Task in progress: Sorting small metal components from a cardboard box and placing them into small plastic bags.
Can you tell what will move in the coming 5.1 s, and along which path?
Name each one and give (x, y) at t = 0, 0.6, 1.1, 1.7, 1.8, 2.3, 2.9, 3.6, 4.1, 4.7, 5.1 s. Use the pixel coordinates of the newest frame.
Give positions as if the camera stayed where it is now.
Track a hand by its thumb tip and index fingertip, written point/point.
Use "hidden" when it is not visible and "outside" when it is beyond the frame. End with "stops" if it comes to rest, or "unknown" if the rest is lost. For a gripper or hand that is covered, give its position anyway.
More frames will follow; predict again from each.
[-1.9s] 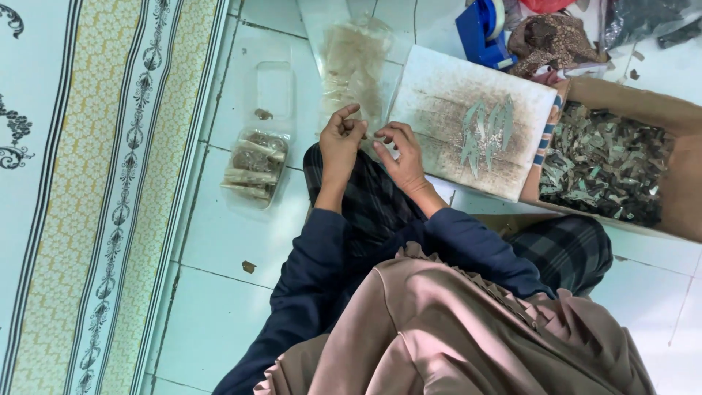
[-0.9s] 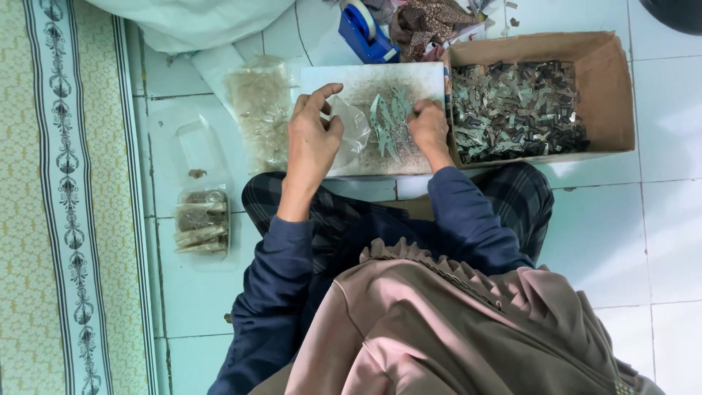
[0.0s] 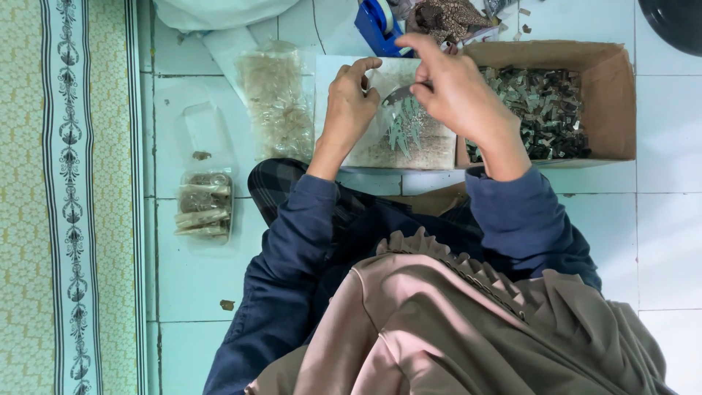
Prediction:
small clear plastic bag: (380, 108) (367, 115) (369, 110) (361, 117) (365, 114) (362, 110) (367, 107) (356, 106) (358, 106) (370, 100) (366, 103)
thin flat metal piece: hidden hidden hidden hidden hidden hidden hidden hidden (394, 104) (395, 47) hidden
left hand: (369, 92)/(378, 61) (361, 88)/(368, 60) (350, 84)/(363, 68) (348, 95)/(365, 87) (350, 93)/(366, 80) (344, 93)/(353, 68) (349, 93)/(359, 69) (339, 87)/(343, 57) (342, 98)/(343, 70) (355, 96)/(355, 67) (349, 96)/(350, 61)
right hand: (416, 88)/(401, 40) (376, 94)/(379, 76) (414, 92)/(419, 90) (414, 82)/(424, 61) (405, 73)/(418, 45) (411, 79)/(411, 70) (414, 102)/(417, 84) (394, 69)/(393, 54) (395, 108)/(399, 100) (391, 57)/(397, 32) (390, 79)/(388, 75)

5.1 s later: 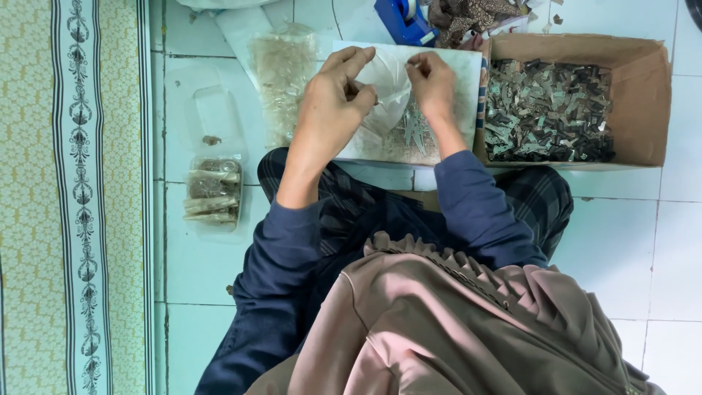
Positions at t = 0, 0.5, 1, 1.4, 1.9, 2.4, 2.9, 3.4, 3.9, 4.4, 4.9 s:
small clear plastic bag: (385, 97) (382, 104) (382, 110) (396, 99) (398, 93) (383, 107) (389, 103) (397, 97) (403, 92) (407, 104) (392, 92)
thin flat metal piece: hidden hidden hidden hidden hidden hidden hidden hidden (428, 140) (403, 75) (387, 74)
left hand: (367, 89)/(370, 50) (364, 94)/(364, 61) (366, 100)/(365, 68) (380, 92)/(380, 55) (383, 89)/(378, 48) (371, 103)/(366, 67) (380, 97)/(371, 59) (381, 102)/(376, 55) (386, 94)/(380, 52) (396, 96)/(391, 54) (380, 95)/(366, 50)
right hand: (410, 69)/(407, 64) (408, 95)/(409, 90) (408, 98)/(402, 96) (423, 71)/(428, 51) (423, 63)/(424, 48) (401, 119)/(407, 112) (436, 55)/(430, 50) (425, 120)/(430, 118) (429, 132)/(430, 130) (427, 76)/(429, 70) (428, 131)/(429, 130)

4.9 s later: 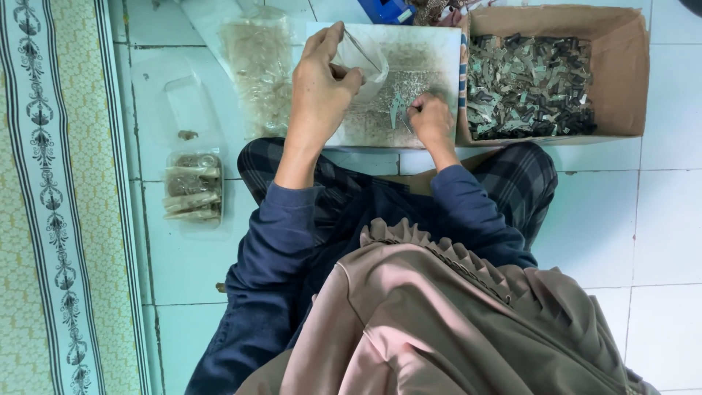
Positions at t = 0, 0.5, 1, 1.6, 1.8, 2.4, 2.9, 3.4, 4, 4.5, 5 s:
small clear plastic bag: (367, 68) (364, 71) (375, 70) (379, 76) (374, 72) (375, 70) (376, 66) (372, 64) (371, 67) (380, 53) (380, 59)
thin flat metal piece: (410, 117) (419, 86) hidden hidden hidden hidden hidden hidden hidden hidden hidden
thin flat metal piece: hidden hidden (401, 119) (403, 113) (407, 110) (424, 53) hidden hidden hidden hidden hidden
left hand: (355, 71)/(337, 24) (351, 77)/(341, 28) (362, 78)/(351, 23) (364, 74)/(349, 25) (362, 73)/(348, 25) (363, 77)/(349, 31) (362, 76)/(350, 24) (358, 67)/(342, 20) (367, 60)/(350, 10) (372, 55)/(356, 4) (295, 72)/(292, 46)
right hand: (410, 111)/(411, 111) (426, 88)/(424, 65) (411, 48)/(405, 35) (400, 116)/(404, 109) (403, 117)/(409, 101) (423, 50)/(432, 40) (395, 84)/(403, 78) (401, 97)/(397, 93) (382, 36)/(370, 23) (371, 71)/(365, 65) (379, 62)/(380, 52)

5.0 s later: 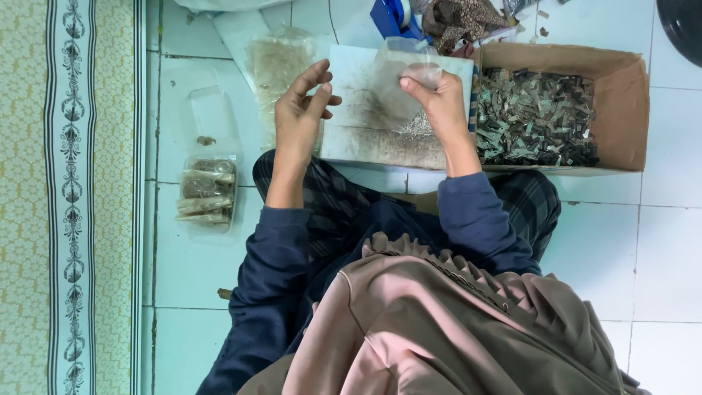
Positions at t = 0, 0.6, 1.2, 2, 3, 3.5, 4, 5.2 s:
small clear plastic bag: (403, 79) (403, 38) (382, 111) (384, 111) (386, 122) stops
left hand: (327, 84)/(325, 61) (324, 113)/(323, 95) (363, 145)/(360, 134) (372, 138)/(374, 139) (371, 166)/(382, 153) (365, 146)/(360, 130) (385, 176)/(391, 141) (368, 155)/(378, 137)
right hand: (402, 81)/(402, 72) (400, 55)/(399, 49) (399, 156)/(391, 146) (398, 134)/(398, 130) (395, 161)/(391, 149) (399, 147)/(410, 125) (392, 158)/(395, 138) (390, 172)/(395, 138)

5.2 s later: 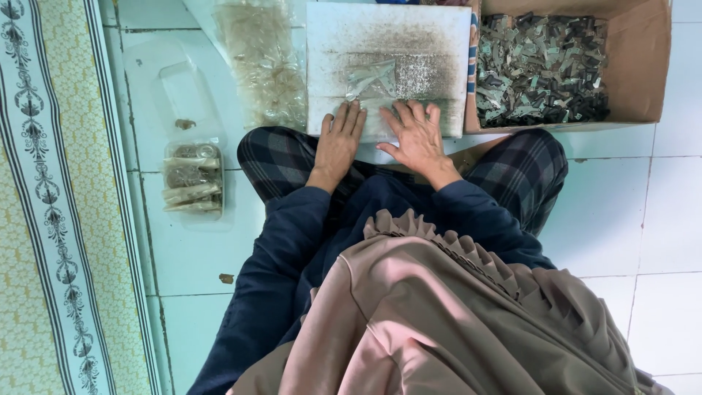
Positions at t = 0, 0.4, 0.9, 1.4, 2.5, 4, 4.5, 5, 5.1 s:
small clear plastic bag: (372, 94) (373, 94) (373, 90) (375, 89) (374, 90) (375, 82) (374, 75) (374, 67) (374, 68)
left hand: (355, 130)/(365, 109) (361, 130)/(358, 118) (358, 116)/(361, 94) (358, 123)/(373, 100) (361, 113)/(356, 113) (356, 96)/(357, 90) (351, 87)/(366, 86) (351, 81)/(364, 82) (349, 81)/(363, 82)
right hand: (380, 147)/(383, 110) (392, 126)/(396, 118) (389, 105)/(394, 91) (387, 103)/(390, 99) (397, 113)/(399, 108) (393, 92)/(403, 99) (391, 86)/(406, 92) (403, 61)/(412, 63) (417, 27)/(421, 29)

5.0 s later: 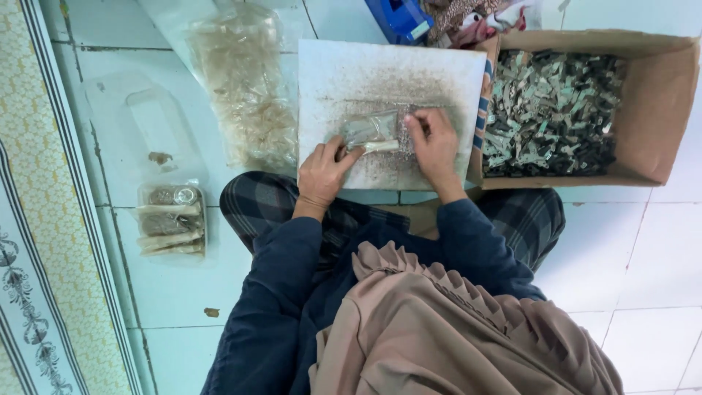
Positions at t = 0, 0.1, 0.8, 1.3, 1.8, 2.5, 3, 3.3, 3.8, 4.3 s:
small clear plastic bag: (371, 133) (370, 133) (366, 132) (367, 133) (367, 135) (365, 140) (361, 140) (363, 140) (358, 132) (297, 154)
strip of clear tape: hidden hidden (415, 32) (427, 27) (431, 39) (385, 146) (371, 146) hidden hidden hidden
left hand: (344, 147)/(359, 147) (342, 147)/(357, 147) (336, 145)/(357, 145) (338, 146)/(357, 145) (337, 148)/(357, 147) (338, 153)/(347, 155) (338, 156)/(347, 159) (337, 159)/(343, 162) (336, 157)/(343, 160) (211, 160)/(205, 142)
right hand: (404, 117)/(413, 117) (422, 82)/(426, 81) (414, 18)/(415, 17) (428, 26)/(429, 26) (432, 41)/(439, 46) (389, 138)/(391, 130) (377, 141)/(384, 126) (376, 138)/(394, 107) (379, 130)/(387, 109) (311, 155)/(320, 136)

